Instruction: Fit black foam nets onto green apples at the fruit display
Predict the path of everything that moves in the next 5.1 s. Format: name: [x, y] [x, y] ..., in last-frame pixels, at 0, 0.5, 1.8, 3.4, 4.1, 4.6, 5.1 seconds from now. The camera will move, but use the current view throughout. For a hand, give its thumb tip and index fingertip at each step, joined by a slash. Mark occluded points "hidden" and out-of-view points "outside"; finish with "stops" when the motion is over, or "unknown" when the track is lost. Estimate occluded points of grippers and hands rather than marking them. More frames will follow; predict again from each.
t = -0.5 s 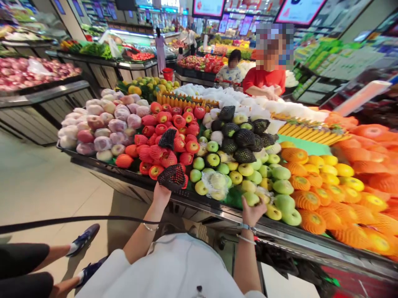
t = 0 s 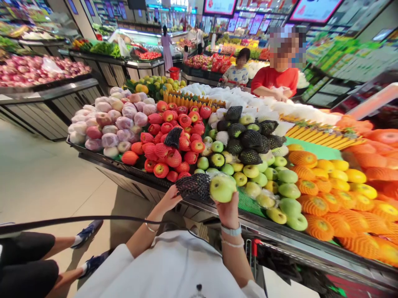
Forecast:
black foam net: [193, 187] [194, 197] [201, 199] [209, 182] [194, 167] [195, 176] [199, 180]
yellow-green apple: [223, 188] [212, 193] [210, 200] [212, 181] [203, 166] [200, 174] [205, 180]
left hand: [187, 194]/[192, 187] [191, 205]/[203, 205] [201, 203]/[213, 194] [209, 190]/[213, 173] unknown
right hand: [235, 192]/[223, 181] [217, 190]/[214, 181] [210, 203]/[213, 187] [218, 183]/[210, 178] [199, 184]/[203, 170] [205, 183]/[202, 179] [209, 191]/[213, 172]

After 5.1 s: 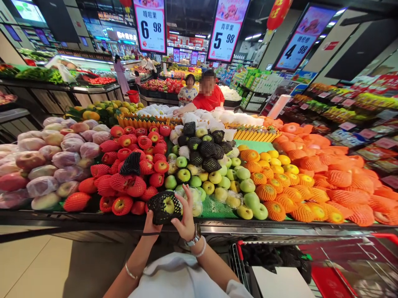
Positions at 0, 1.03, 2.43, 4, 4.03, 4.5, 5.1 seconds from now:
black foam net: [164, 207] [156, 217] [172, 222] [147, 242] [146, 242] [151, 251] [166, 235]
yellow-green apple: [167, 206] [156, 217] [172, 222] [147, 242] [146, 242] [151, 251] [166, 235]
left hand: [150, 208]/[159, 202] [153, 208]/[158, 203] [171, 220]/[174, 211] unknown
right hand: [171, 219]/[174, 194] [168, 217]/[164, 208] [180, 209]/[175, 209] [163, 236]/[153, 229] [163, 236]/[153, 229] [166, 252]/[157, 239] [165, 246]/[174, 215]

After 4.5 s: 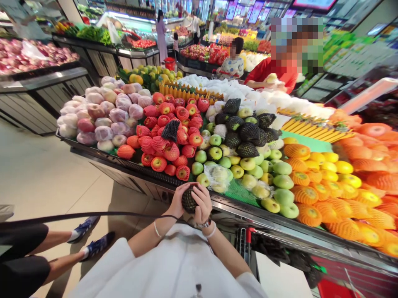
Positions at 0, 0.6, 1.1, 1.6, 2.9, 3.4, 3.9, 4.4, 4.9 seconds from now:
black foam net: [190, 199] [196, 193] [241, 184] [234, 186] [235, 189] stops
yellow-green apple: [190, 199] [196, 193] [241, 184] [234, 186] [235, 189] stops
black foam net: [170, 129] [170, 129] [170, 129] [172, 131] [178, 194] [178, 195] [177, 184] [178, 196] [168, 199]
left hand: [187, 186]/[189, 185] [193, 183]/[197, 182] [178, 160]/[180, 157] [165, 137]/[169, 131] [168, 192]/[172, 188] [169, 191]/[173, 187] [168, 180]/[171, 176] [171, 190]/[174, 185] [161, 189]/[162, 183]
right hand: [196, 206]/[191, 193] [193, 202]/[204, 181] [235, 186]/[247, 179] [228, 187]/[238, 182] unknown

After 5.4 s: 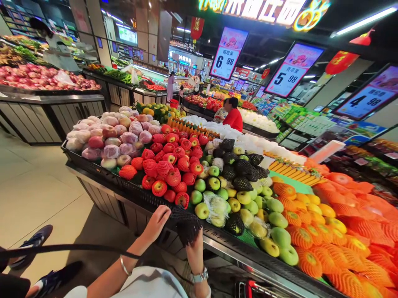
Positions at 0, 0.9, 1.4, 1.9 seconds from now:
black foam net: [186, 226] [185, 224] [182, 218] [178, 217]
left hand: [169, 211]/[171, 214] [185, 227]/[185, 220] [178, 209]/[180, 206] unknown
right hand: [186, 236]/[192, 221] [187, 237]/[188, 218] [191, 225]/[191, 216] [190, 215]/[187, 209]

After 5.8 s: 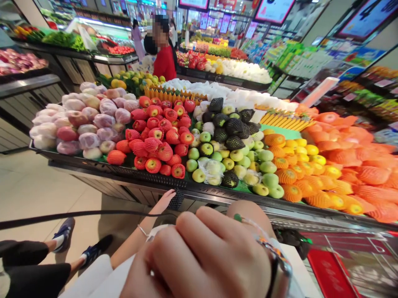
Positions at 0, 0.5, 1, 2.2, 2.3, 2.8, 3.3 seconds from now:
black foam net: hidden [179, 198] [191, 186] [184, 183] [183, 182] [181, 179] [188, 184]
green apple: [270, 180] [270, 180] [270, 180] [271, 177] [270, 179] [281, 187] [207, 178]

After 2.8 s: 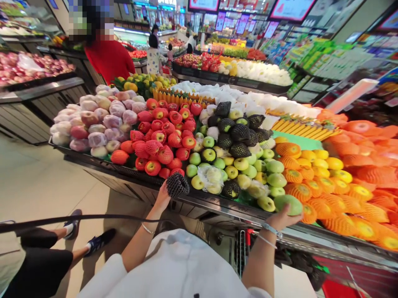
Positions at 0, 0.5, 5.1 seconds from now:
black foam net: [178, 185] [183, 192] [171, 197]
green apple: [288, 205] [202, 188] [173, 191]
left hand: [174, 190]/[173, 179] [180, 201]/[182, 189] [166, 189]/[165, 186]
right hand: [285, 202]/[297, 204] [204, 192]/[207, 180] [185, 198]/[187, 196]

